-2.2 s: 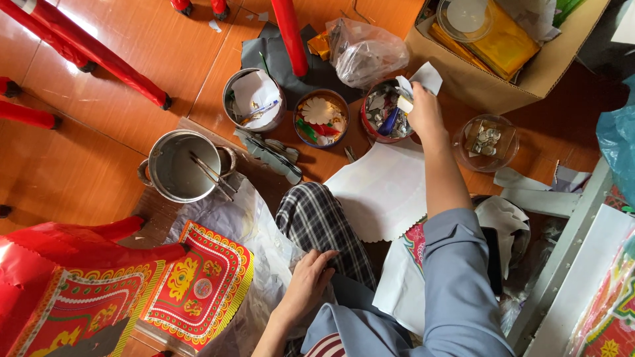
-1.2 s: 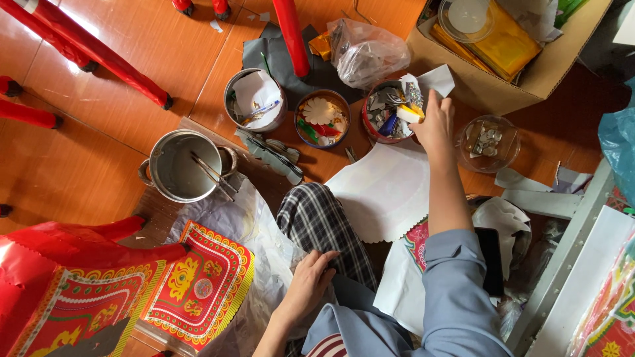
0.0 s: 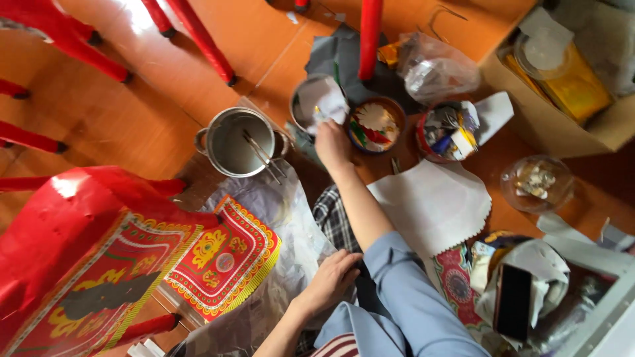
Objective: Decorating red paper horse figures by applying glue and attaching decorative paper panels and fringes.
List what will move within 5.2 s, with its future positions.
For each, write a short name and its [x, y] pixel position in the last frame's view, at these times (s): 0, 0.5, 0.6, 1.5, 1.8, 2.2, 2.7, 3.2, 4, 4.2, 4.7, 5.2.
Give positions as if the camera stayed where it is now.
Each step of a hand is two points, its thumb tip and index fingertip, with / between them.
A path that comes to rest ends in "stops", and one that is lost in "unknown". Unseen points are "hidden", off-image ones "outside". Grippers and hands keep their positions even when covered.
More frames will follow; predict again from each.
white paper sheet: [322, 101] [317, 107] [315, 102] [349, 111] [365, 123] [594, 145] outside hidden hidden hidden hidden hidden
bunch of green and white foil strips: hidden hidden hidden [324, 118] [324, 118] [324, 118] [324, 118] [324, 118] [325, 119] [337, 114] [320, 124] [320, 124]
left hand: [359, 270]/[364, 259] [308, 267]/[314, 259] [305, 273]/[311, 264] [361, 267]/[368, 256] [361, 269]/[370, 258] [366, 271]/[374, 262] [369, 274]/[377, 264] [374, 273]/[382, 264] [378, 241]/[371, 239] [371, 239]/[365, 236] [369, 237]/[363, 234] [365, 231]/[363, 228]
right hand: [323, 130]/[319, 133] [340, 123]/[341, 125] [338, 120]/[338, 123] [369, 138]/[367, 139] [381, 148]/[380, 151] [556, 194]/[557, 197] outside [427, 181]/[428, 179] [326, 128]/[325, 126] [312, 118]/[323, 117] [337, 108]/[338, 111] [327, 100]/[331, 92]

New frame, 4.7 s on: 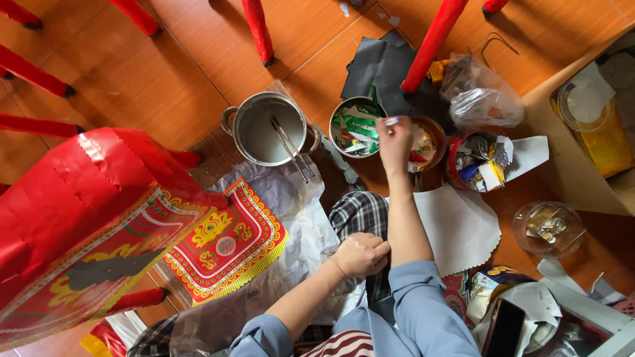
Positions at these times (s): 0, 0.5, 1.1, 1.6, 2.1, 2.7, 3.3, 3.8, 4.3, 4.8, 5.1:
bunch of green and white foil strips: [357, 130] [357, 130] [352, 127] [357, 128] [372, 127] [385, 171] [377, 172] stops
right hand: [381, 119]/[380, 122] [367, 106]/[374, 99] [373, 135]/[371, 112] [392, 121]/[391, 115] [395, 128]/[397, 120] [393, 187]/[403, 182] [441, 189]/[442, 182] [391, 149]/[392, 147] [351, 130]/[358, 127] [348, 134]/[346, 131] [355, 144]/[359, 134]

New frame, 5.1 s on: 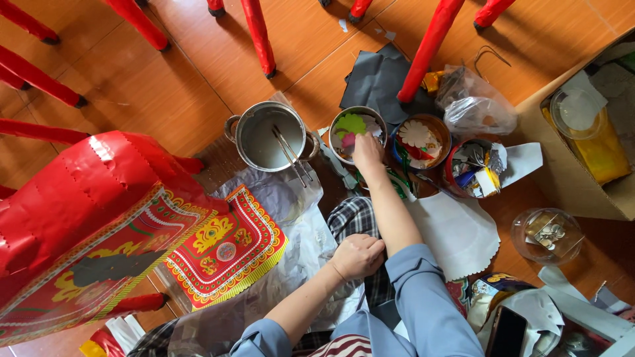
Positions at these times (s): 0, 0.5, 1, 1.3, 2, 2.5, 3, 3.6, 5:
small white paper piece: hidden [354, 147] [351, 144] [400, 131] hidden hidden hidden hidden hidden
colorful dragon paper cutout: hidden hidden hidden hidden hidden hidden hidden [337, 159] [241, 272]
left hand: [382, 252]/[380, 249] [383, 254]/[380, 251] [381, 253]/[380, 251] [382, 253]/[379, 254] [387, 248]/[381, 250] [385, 243]/[382, 243] [384, 242]/[377, 244] [365, 260]/[372, 246] [255, 271]/[252, 266]
right hand: [354, 154]/[358, 144] [358, 140]/[360, 135] [353, 145]/[359, 132] [398, 136]/[413, 134] [480, 107]/[489, 102] [488, 112]/[488, 113] [360, 139]/[369, 131] [351, 160]/[352, 162] [302, 280]/[311, 280]

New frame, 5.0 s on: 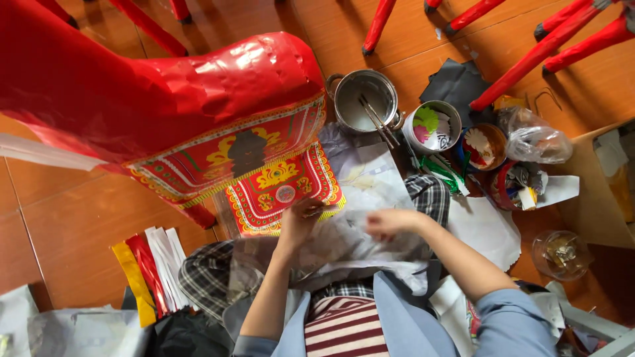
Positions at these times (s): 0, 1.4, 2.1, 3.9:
colorful dragon paper cutout: [313, 209] [337, 140] [197, 183] hidden
left hand: [325, 212]/[325, 206] [298, 194]/[288, 166] [171, 228]/[159, 236] outside
right hand: [366, 230]/[372, 233] [342, 140]/[342, 139] [175, 234]/[169, 224] [231, 91]/[217, 63]

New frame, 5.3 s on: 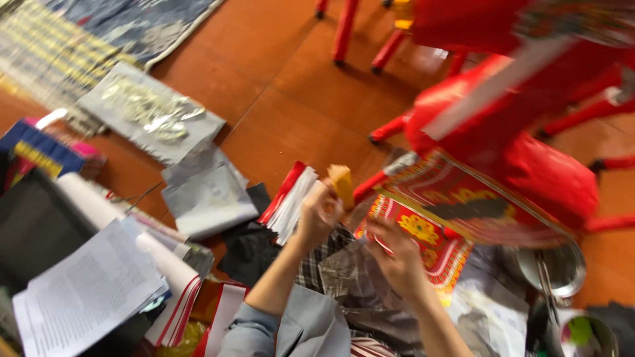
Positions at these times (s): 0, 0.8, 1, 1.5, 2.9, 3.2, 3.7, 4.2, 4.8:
yellow paper fringe strip: [340, 184] [432, 278] [431, 254] [409, 247] [381, 270] [398, 284] [388, 310] [394, 302] [421, 293]
thin dark glue brush: [546, 288] [546, 288] [546, 288] [546, 288] [546, 288] [552, 280] [521, 273] [510, 274] outside
left hand: [337, 199]/[337, 199] [422, 272]/[431, 236] [419, 272]/[430, 233] [409, 261]/[408, 233] [393, 244]/[393, 234] [417, 270]/[422, 266] [417, 312]/[419, 299] [419, 307]/[420, 287] [365, 182]/[364, 191]
right hand: [369, 241]/[365, 227] [433, 258]/[441, 251] [431, 253]/[428, 252] [417, 250]/[411, 250] [436, 255]/[440, 251] [535, 296]/[536, 294] [504, 293]/[504, 286] [499, 287]/[496, 278] outside

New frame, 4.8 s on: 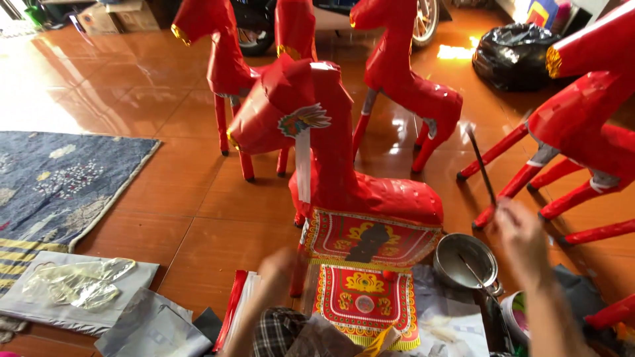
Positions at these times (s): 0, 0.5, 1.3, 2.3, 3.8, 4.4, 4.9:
thin dark glue brush: [482, 169] [331, 75] [339, 115] [376, 125] [362, 176] [368, 194] [488, 217]
left hand: [292, 257]/[293, 265] [306, 98]/[271, 56] [303, 105]/[278, 63] [306, 99]/[281, 61] [304, 102]/[282, 63] [299, 103]/[275, 63] [288, 186]/[251, 170]
right hand: [501, 213]/[495, 201] [387, 105]/[383, 108] [382, 154]/[367, 139] [404, 146]/[389, 134] [378, 203]/[368, 191] [384, 223]/[378, 210] [485, 251]/[482, 244]

